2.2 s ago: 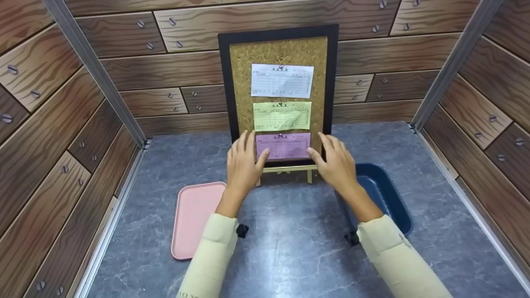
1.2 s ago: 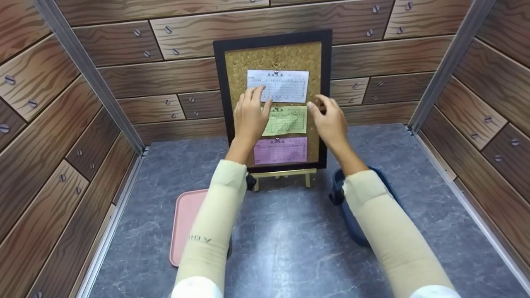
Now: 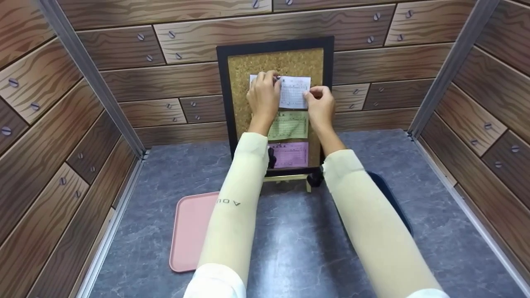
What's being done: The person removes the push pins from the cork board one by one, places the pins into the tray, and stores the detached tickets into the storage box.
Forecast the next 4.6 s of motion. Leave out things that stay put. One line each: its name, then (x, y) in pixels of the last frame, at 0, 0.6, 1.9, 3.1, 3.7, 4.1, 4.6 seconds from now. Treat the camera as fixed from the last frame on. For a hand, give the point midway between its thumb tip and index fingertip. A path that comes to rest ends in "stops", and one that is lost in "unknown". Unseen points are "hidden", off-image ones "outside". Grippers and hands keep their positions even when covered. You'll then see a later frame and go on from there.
white paper ticket: (282, 92) (283, 91) (282, 92) (299, 100) (319, 114) (336, 129) (361, 158)
small metal push pin: (279, 77) (279, 76) (280, 81) (253, 112) (237, 137) (227, 158) (218, 187)
left hand: (286, 84) (285, 84) (287, 88) (262, 117) (245, 142) (235, 162) (227, 189)
right hand: (314, 97) (312, 99) (313, 98) (333, 108) (353, 123) (370, 141) (392, 172)

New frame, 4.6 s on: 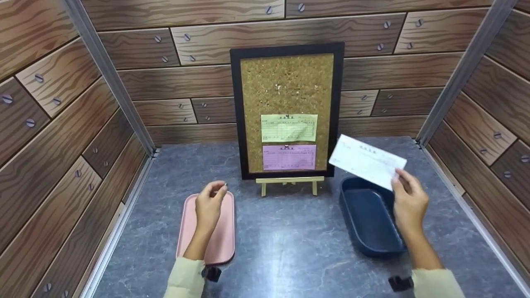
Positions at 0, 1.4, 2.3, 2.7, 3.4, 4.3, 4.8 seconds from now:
white paper ticket: (368, 162) (376, 209) (366, 221) stops
small metal push pin: (226, 185) (215, 222) hidden hidden hidden hidden (214, 226)
left hand: (234, 188) (224, 223) (227, 212) (236, 191) (262, 158) (279, 130) (290, 124)
right hand: (399, 177) (401, 214) (402, 208) (385, 190) (358, 161) (336, 138) (326, 130)

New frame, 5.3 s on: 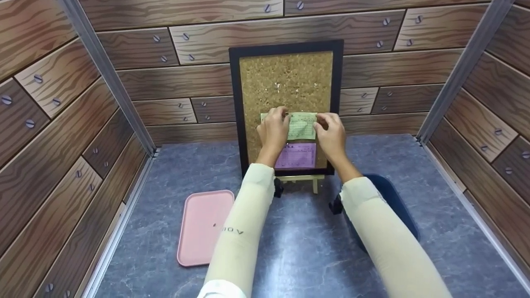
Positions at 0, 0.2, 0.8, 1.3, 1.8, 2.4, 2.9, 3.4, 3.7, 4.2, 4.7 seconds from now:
green paper ticket: (291, 126) (291, 125) (291, 126) (291, 126) (291, 127) (292, 127) (293, 126) (295, 127) (308, 129) (338, 138) (362, 150)
small metal push pin: (287, 113) (288, 113) (287, 113) (288, 113) (288, 114) (289, 114) (291, 114) (286, 124) (277, 136) (250, 157) (221, 177)
left hand: (295, 118) (295, 118) (294, 119) (295, 118) (295, 120) (295, 119) (298, 119) (293, 130) (285, 140) (257, 160) (229, 180)
right hand: (321, 125) (320, 124) (317, 125) (319, 125) (316, 128) (316, 128) (318, 126) (326, 127) (339, 129) (372, 140) (394, 155)

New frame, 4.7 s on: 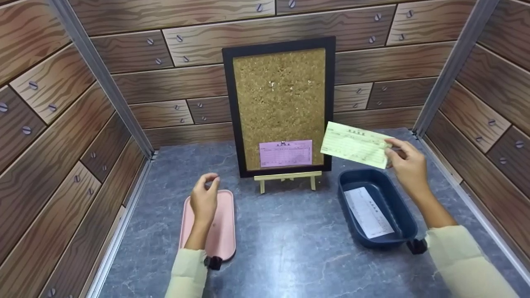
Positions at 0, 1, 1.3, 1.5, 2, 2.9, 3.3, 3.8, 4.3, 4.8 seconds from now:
green paper ticket: (357, 145) (374, 180) (376, 189) (375, 195) (372, 203) (373, 209) stops
small metal push pin: (219, 177) (207, 209) (208, 212) (208, 214) (210, 216) hidden hidden (210, 217) stops
left hand: (227, 180) (218, 210) (218, 213) (218, 216) (219, 218) (228, 198) (240, 189) (260, 178) (273, 165) (282, 155)
right hand: (389, 149) (407, 187) (407, 195) (405, 199) (398, 205) (397, 191) (376, 180) (353, 168) (336, 159) (324, 154)

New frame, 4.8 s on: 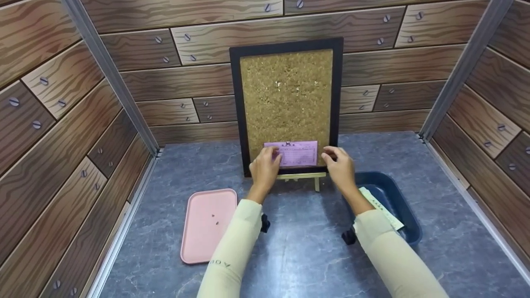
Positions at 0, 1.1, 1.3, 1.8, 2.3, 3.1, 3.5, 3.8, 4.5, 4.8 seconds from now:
purple paper ticket: (291, 154) (292, 154) (292, 154) (293, 155) (293, 155) (293, 155) (293, 156) (295, 157) (310, 156) (322, 157)
small metal push pin: (287, 142) (287, 142) (287, 143) (288, 143) (288, 143) (290, 144) (286, 147) (277, 152) (252, 164) (240, 169)
left hand: (287, 156) (294, 148) (295, 148) (296, 147) (296, 148) (297, 149) (293, 153) (284, 158) (260, 168) (248, 172)
right hand: (329, 156) (321, 154) (320, 156) (319, 156) (319, 156) (319, 155) (320, 155) (323, 156) (333, 156) (347, 160)

